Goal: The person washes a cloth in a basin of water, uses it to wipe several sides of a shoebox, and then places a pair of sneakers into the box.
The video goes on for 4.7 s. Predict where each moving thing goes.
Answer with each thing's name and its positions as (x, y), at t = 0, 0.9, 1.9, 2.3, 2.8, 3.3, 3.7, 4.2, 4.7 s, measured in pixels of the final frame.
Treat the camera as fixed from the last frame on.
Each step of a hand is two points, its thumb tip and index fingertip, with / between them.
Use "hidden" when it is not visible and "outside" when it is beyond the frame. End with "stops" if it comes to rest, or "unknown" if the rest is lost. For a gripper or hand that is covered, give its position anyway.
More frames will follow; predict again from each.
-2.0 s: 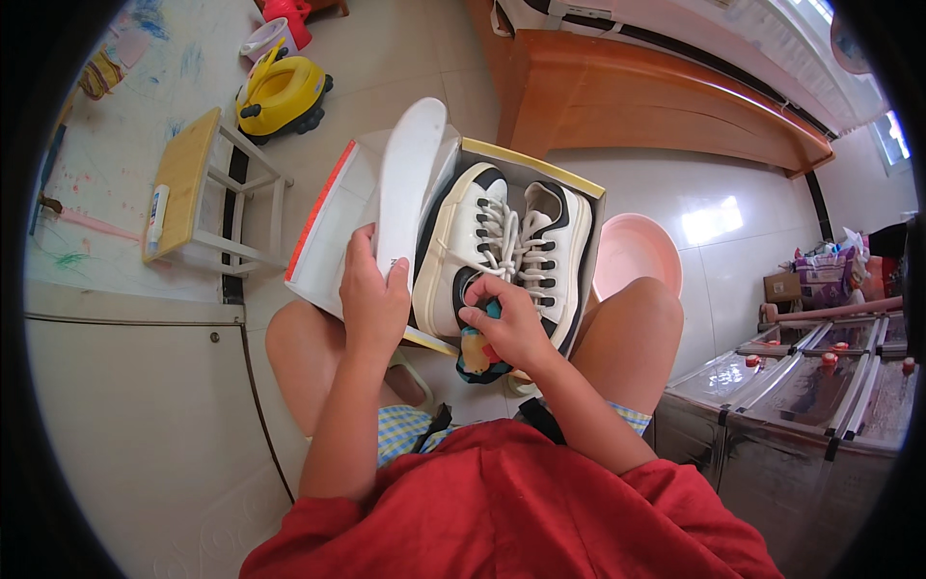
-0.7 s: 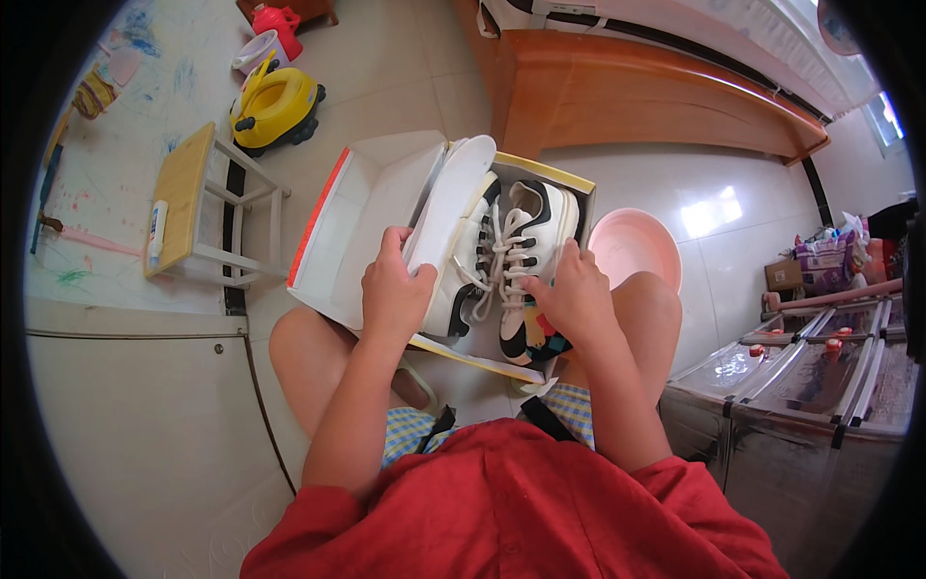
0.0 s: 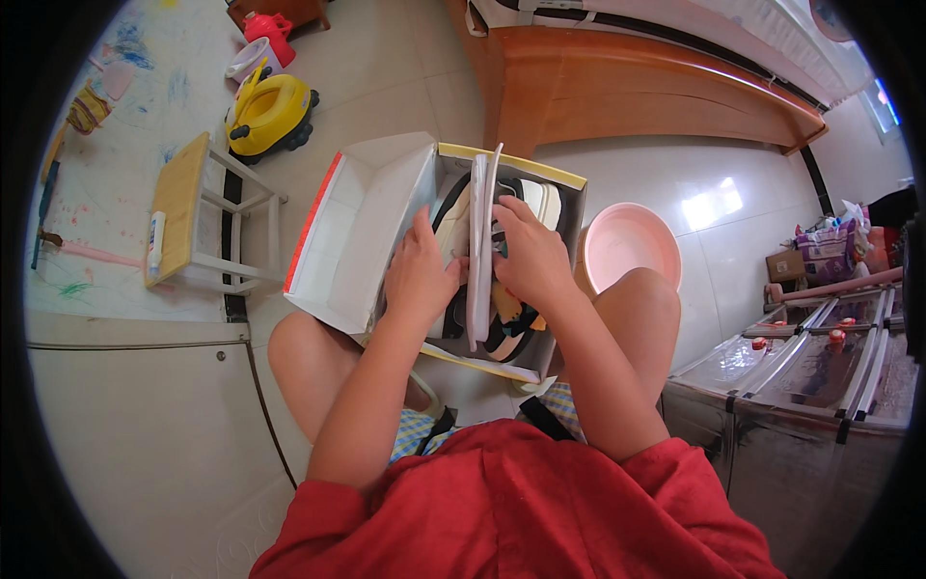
red shoebox with white interior: (437, 253) (437, 253) (437, 253) (437, 253) (437, 253) (437, 253) (437, 253) (424, 255) (409, 247)
pair of white insoles: (482, 246) (472, 220) (469, 257) (488, 236) (465, 212) (456, 218) (474, 246) (465, 245) (465, 245)
white and black sneaker: (451, 239) (429, 241) stops
white and black sneaker: (528, 261) (524, 269) (518, 264) (525, 261) (511, 260) (509, 252) (521, 263) (519, 251) (519, 251)
multicolored cloth: (509, 304) (500, 288) (528, 311) (543, 338) (525, 323) (526, 304) (535, 310) (502, 324) (401, 336)
left hand: (453, 261)/(423, 212) (460, 283)/(449, 223) (444, 293)/(444, 262) (477, 281)/(466, 251) (461, 280)/(443, 226) (498, 319)/(474, 278) (461, 291)/(461, 255) (410, 303)/(404, 296) (341, 321)/(352, 318)
right hand: (499, 254)/(496, 214) (494, 235)/(502, 203) (516, 267)/(533, 253) (525, 291)/(551, 281) (510, 278)/(532, 244) (516, 259)/(543, 269) (531, 267)/(554, 273) (481, 274)/(488, 258) (374, 296)/(376, 267)

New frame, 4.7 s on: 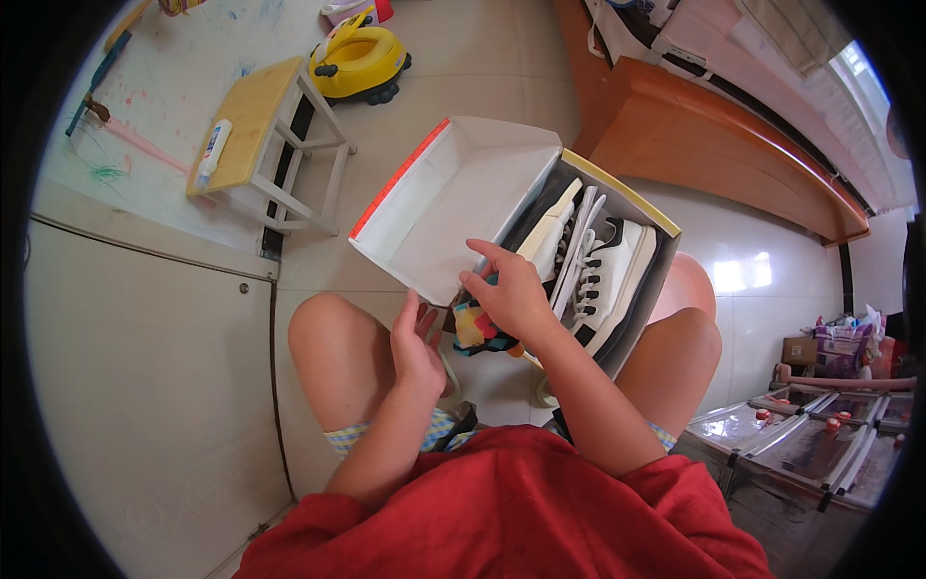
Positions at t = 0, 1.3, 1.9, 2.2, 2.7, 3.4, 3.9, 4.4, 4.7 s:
red shoebox with white interior: (509, 239) (576, 266) (536, 252) (534, 248) (521, 246) (525, 252) (450, 246) (366, 273) (390, 271)
multicolored cloth: (479, 324) (591, 370) (594, 351) (593, 350) (579, 336) (594, 345) (549, 335) (438, 312) (436, 309)
left hand: (415, 292)/(422, 292) (535, 351)/(542, 322) (434, 298)/(420, 282) (428, 294)/(422, 280) (401, 298)/(425, 283) (439, 292)/(443, 283) (359, 321)/(362, 292) (319, 316)/(322, 306) (351, 308)/(352, 300)
right hand: (464, 277)/(469, 248) (602, 316)/(609, 319) (594, 295)/(595, 273) (596, 290)/(596, 271) (594, 276)/(570, 287) (605, 276)/(574, 288) (547, 255)/(523, 274) (425, 270)/(420, 284) (435, 276)/(439, 279)

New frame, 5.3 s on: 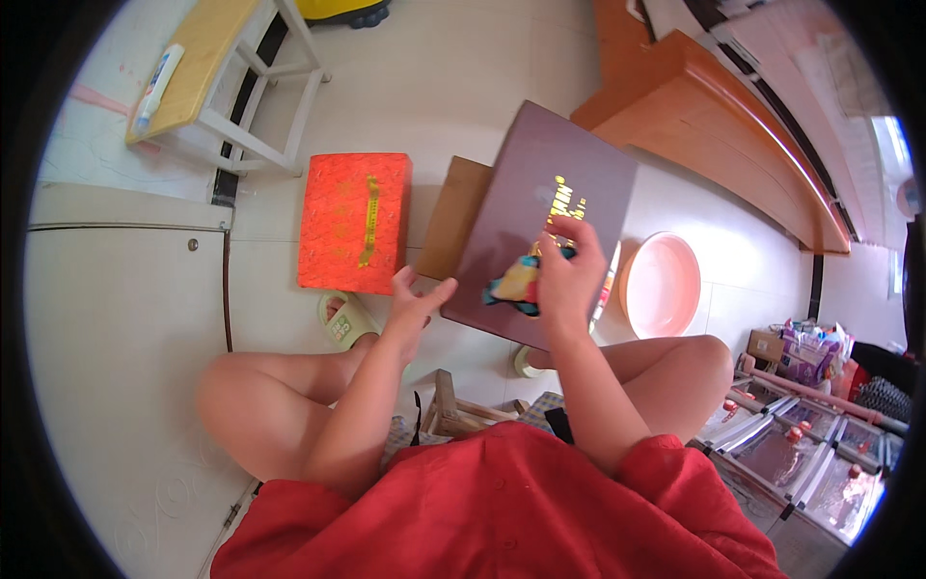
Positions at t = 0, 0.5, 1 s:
multicolored cloth: (517, 284) (567, 328) (403, 304)
dark brown shoebox with gold logo: (538, 224) (530, 222) (337, 210)
left hand: (450, 286)/(413, 262) (463, 304)/(447, 279) (297, 305)/(298, 287)
right hand: (546, 237)/(553, 225) (562, 283)/(566, 277) (381, 259)/(401, 246)

